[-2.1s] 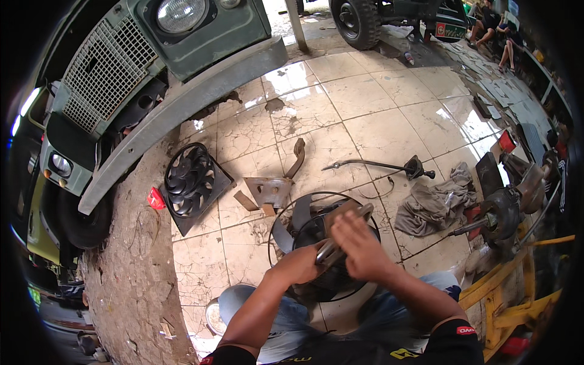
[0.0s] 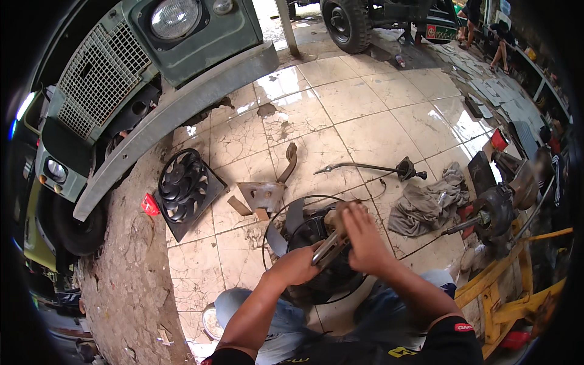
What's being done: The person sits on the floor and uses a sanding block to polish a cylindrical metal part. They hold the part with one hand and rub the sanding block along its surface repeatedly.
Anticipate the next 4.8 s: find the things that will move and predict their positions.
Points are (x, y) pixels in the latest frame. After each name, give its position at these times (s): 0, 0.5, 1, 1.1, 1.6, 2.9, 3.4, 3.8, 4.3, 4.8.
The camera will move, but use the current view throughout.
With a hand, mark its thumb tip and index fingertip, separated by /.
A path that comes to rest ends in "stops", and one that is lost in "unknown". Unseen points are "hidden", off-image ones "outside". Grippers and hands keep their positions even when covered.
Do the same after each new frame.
brown sandpaper pad: (345, 215) (352, 210) (339, 213) (346, 210) (347, 208) (336, 212) (360, 205) (345, 210) (354, 206) (330, 213)
left hand: (319, 266)/(328, 239) (319, 262)/(328, 235) (320, 262)/(327, 236) (320, 262)/(327, 236) (320, 263)/(327, 238) (319, 266)/(325, 239) (316, 269)/(321, 241) (315, 268)/(320, 242) (312, 267)/(317, 241) (309, 268)/(312, 243)
right hand: (354, 244)/(346, 210) (357, 243)/(349, 205) (356, 244)/(346, 208) (352, 246)/(342, 211) (355, 242)/(346, 206) (350, 240)/(340, 209) (357, 233)/(350, 199) (351, 238)/(341, 204) (355, 231)/(348, 201) (352, 236)/(342, 201)

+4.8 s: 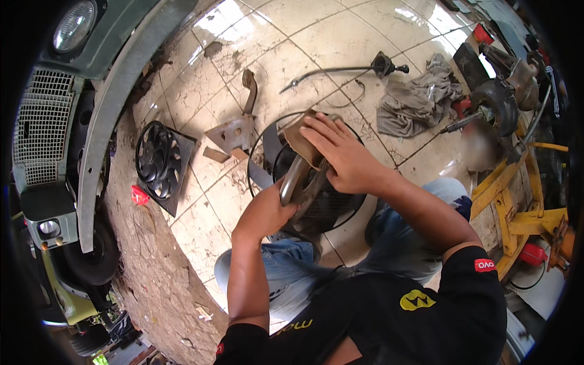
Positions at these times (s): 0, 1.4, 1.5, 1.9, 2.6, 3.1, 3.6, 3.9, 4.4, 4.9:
brown sandpaper pad: (302, 137) (324, 123) (310, 135) (309, 137) (325, 123) (305, 141) (314, 128) (302, 137) (326, 118) (301, 140)
tubular metal part: (305, 173) (312, 163) (310, 172) (312, 175) (313, 168) (311, 177) (309, 172) (305, 177) (313, 164) (309, 176)
left hand: (297, 207)/(293, 176) (303, 199)/(301, 169) (304, 200)/(303, 169) (308, 197)/(309, 166) (307, 199)/(305, 168) (309, 194)/(307, 166) (306, 198)/(304, 169) (305, 201)/(300, 175) (304, 201)/(300, 176) (309, 200)/(305, 169)
right hand: (336, 157)/(311, 119) (342, 155)/(325, 114) (335, 167)/(316, 126) (336, 169)/(311, 134) (339, 163)/(319, 122) (333, 174)/(308, 142) (335, 172)/(312, 133) (328, 179)/(306, 141) (338, 158)/(314, 121) (332, 163)/(306, 134)

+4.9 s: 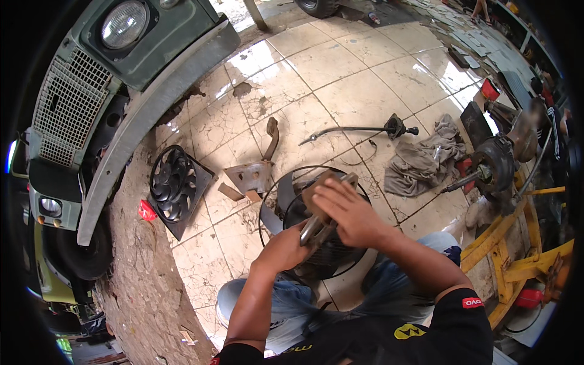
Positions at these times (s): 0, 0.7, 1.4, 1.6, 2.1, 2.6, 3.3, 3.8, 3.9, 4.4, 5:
brown sandpaper pad: (317, 193) (322, 185) (340, 175) (318, 195) (325, 184) (322, 190) (340, 179) (313, 205) (328, 187) (313, 207) (317, 193)
tubular metal part: (318, 225) (321, 222) (324, 213) (317, 226) (319, 222) (321, 223) (324, 218) (318, 227) stops
right hand: (340, 215)/(322, 188) (339, 213)/(324, 186) (346, 204)/(333, 172) (343, 213)/(326, 183) (339, 210)/(327, 178) (340, 212)/(327, 182) (349, 207)/(335, 178) (342, 223)/(323, 192) (347, 216)/(329, 183) (343, 226)/(320, 201) (340, 223)/(320, 194)

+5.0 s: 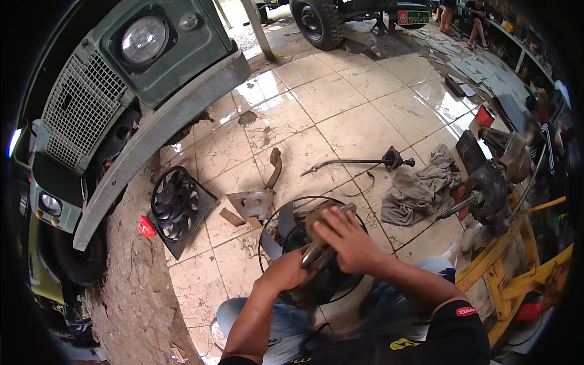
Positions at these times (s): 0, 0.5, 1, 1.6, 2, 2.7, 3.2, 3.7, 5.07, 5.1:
brown sandpaper pad: (318, 219) (328, 215) (320, 238) (321, 224) (322, 227) (332, 211) (320, 217) (319, 208) (322, 220) (325, 214)
left hand: (316, 268)/(314, 248) (310, 276)/(312, 254) (312, 275)/(316, 251) (312, 269)/(316, 251) (307, 272)/(313, 255) (308, 272)/(309, 256) (302, 264)/(305, 250) (298, 266)/(302, 253) (313, 278)/(311, 258) (312, 278)/(310, 258)
right hand: (339, 247)/(321, 221) (342, 240)/(328, 214) (341, 248)/(321, 226) (335, 242)/(317, 216) (337, 241)/(318, 218) (338, 235)/(325, 201) (335, 235)/(324, 197) (331, 236)/(318, 206) (336, 251)/(318, 225) (339, 245)/(322, 217)

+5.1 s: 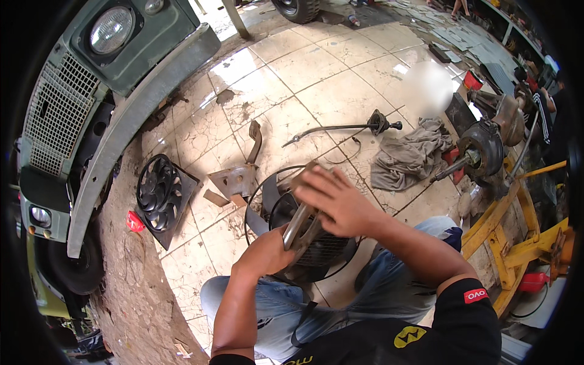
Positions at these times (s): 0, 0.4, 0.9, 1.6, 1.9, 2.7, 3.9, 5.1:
brown sandpaper pad: (306, 180) (323, 171) (311, 176) (325, 171) (318, 171) (308, 186) (321, 175) (313, 182)
tubular metal part: (301, 225) (307, 214) (302, 217) (307, 212) (305, 214) (305, 222) (309, 215) (310, 220)
right hand: (324, 214)/(302, 183) (325, 212)/(313, 172) (326, 215)/(311, 177) (331, 203)/(322, 164) (328, 212)/(314, 174) (325, 218)/(314, 179) (328, 209)/(317, 172) (334, 212)/(312, 182)

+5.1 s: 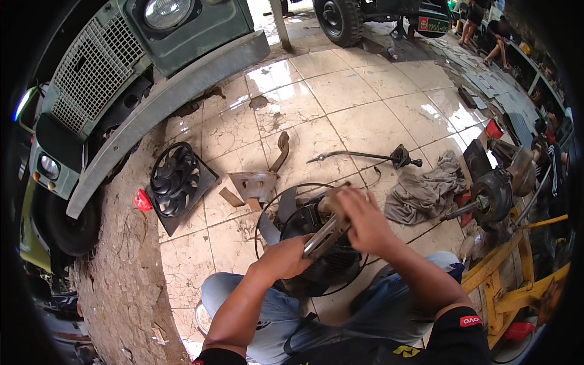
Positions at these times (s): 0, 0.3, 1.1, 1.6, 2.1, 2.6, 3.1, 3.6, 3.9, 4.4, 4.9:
brown sandpaper pad: (337, 201) (334, 201) (340, 190) (329, 203) (319, 206) (337, 193) (322, 213) (347, 197) (347, 197) (325, 217) (349, 199)
tubular metal part: (326, 235) (323, 235) (320, 232) (318, 240) (313, 242) (319, 230) (315, 240) (324, 233) (322, 231) (315, 241) (323, 236)
left hand: (307, 260)/(318, 237) (307, 259)/(317, 239) (304, 260)/(310, 236) (310, 262)/(312, 243) (309, 264)/(308, 244) (307, 262)/(306, 242) (311, 261)/(311, 241) stops
right hand: (350, 232)/(337, 200) (352, 228)/(342, 193) (346, 228)/(341, 190) (333, 228)/(333, 197) (329, 228)/(324, 200) (339, 212)/(336, 190) (333, 235)/(327, 214) (343, 219)/(339, 197) (339, 221)/(341, 194) (331, 237)/(330, 205) (340, 220)/(339, 194)

